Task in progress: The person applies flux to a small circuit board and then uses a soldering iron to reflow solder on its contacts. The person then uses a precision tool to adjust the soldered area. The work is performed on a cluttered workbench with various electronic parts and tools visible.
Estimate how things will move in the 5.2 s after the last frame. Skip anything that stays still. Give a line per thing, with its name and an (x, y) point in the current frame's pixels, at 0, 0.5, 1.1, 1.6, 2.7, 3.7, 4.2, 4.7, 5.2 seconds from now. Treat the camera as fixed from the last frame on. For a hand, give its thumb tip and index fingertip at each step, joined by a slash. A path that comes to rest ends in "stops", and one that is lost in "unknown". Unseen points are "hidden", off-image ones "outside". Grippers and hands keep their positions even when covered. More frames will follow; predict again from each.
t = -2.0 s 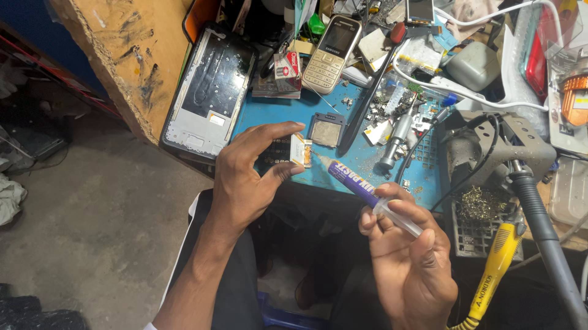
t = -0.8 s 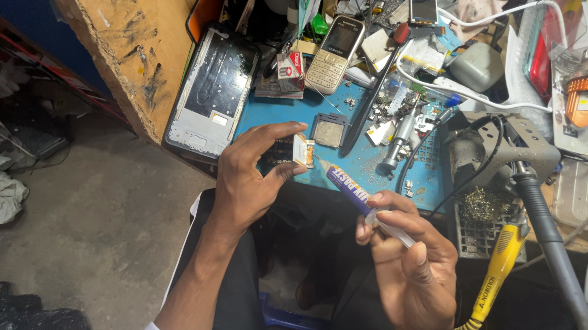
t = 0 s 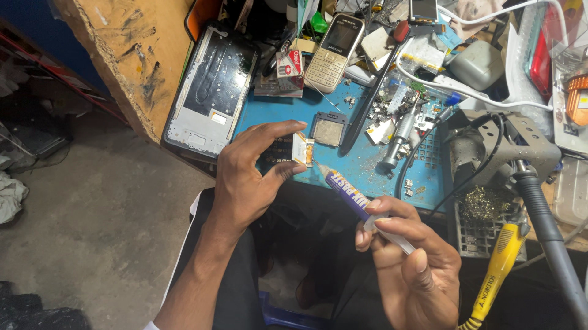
purple flux paste syringe: (360, 205) (361, 208) (363, 189) (361, 190) (360, 201) (360, 203) (360, 207) (383, 203) (372, 157)
right hand: (425, 258)/(384, 230) (425, 263)/(384, 230) (427, 237)/(385, 208) (426, 238)/(385, 210) (426, 251)/(384, 225) (425, 256)/(384, 228) (425, 260)/(384, 233) (424, 278)/(390, 232) (346, 215)/(344, 180)

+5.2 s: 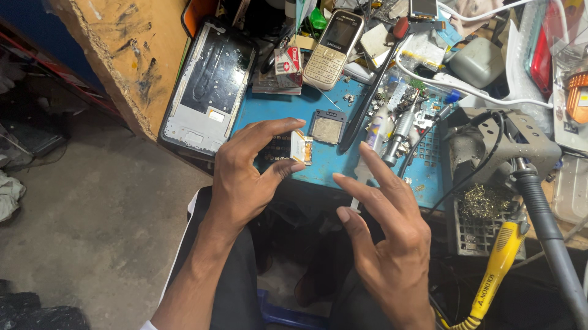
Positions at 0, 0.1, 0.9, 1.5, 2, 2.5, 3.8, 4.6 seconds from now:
purple flux paste syringe: (369, 156) (365, 144) (360, 149) stops
dark gray soldering iron: (548, 235) (548, 235) (548, 235) (560, 250) (486, 243) (405, 199) (393, 205) (394, 209)
right hand: (344, 213)/(341, 179) (346, 210)/(341, 180) (504, 282)/(535, 238) (580, 286)/(546, 253) (488, 259)/(491, 230) (381, 190)/(395, 178) (360, 190)/(370, 178) (364, 195)/(372, 183)

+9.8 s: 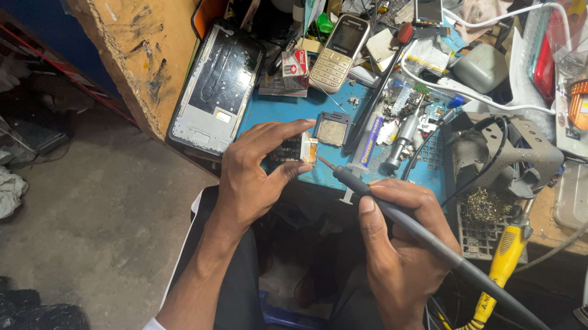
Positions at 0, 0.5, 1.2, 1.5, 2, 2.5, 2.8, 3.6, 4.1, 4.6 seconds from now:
dark gray soldering iron: (399, 216) (396, 214) (395, 210) (395, 213) (396, 219) (401, 219) (398, 211) (397, 212) (398, 213) (423, 218)
right hand: (366, 202)/(377, 190) (364, 199)/(375, 186) (363, 195)/(373, 182) (363, 198)/(373, 187) (364, 204)/(375, 193) (370, 204)/(381, 193) (366, 196)/(376, 185) (365, 196)/(375, 185) (367, 197)/(377, 187) (400, 204)/(410, 201)

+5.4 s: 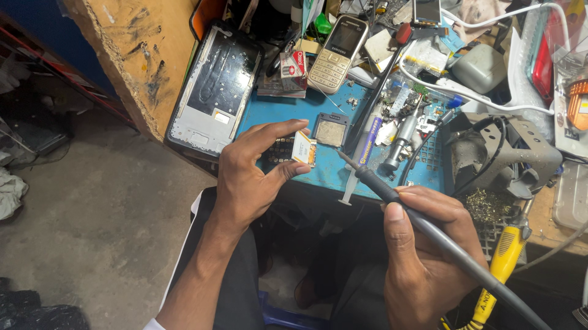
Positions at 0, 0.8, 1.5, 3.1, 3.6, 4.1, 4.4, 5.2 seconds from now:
dark gray soldering iron: (420, 221) (417, 222) (425, 236) (583, 263) (433, 193) (429, 193) stops
right hand: (395, 207)/(406, 196) (392, 208)/(404, 199) (408, 222)/(418, 214) (540, 251)/(558, 240) (410, 180)/(424, 166) (407, 182)/(418, 171) stops

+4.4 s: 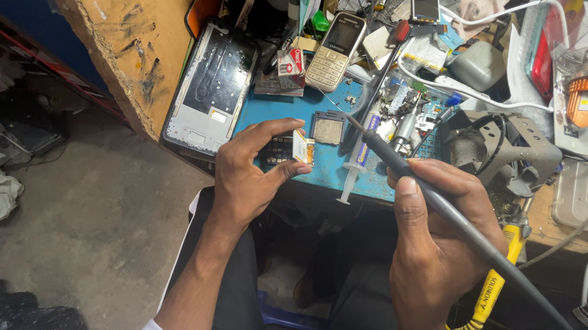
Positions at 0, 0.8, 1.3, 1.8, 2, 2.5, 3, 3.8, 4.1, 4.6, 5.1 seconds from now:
dark gray soldering iron: (426, 192) (425, 190) (428, 194) (431, 220) (404, 225) (386, 219) (384, 221) (381, 230) (379, 234) stops
right hand: (404, 181)/(415, 169) (403, 180)/(413, 171) (410, 189)/(422, 178) (414, 216)/(424, 203) (387, 217)/(395, 206) (368, 213)/(374, 197) (367, 214)/(373, 199) (362, 221)/(369, 208) (362, 224)/(369, 212) stops

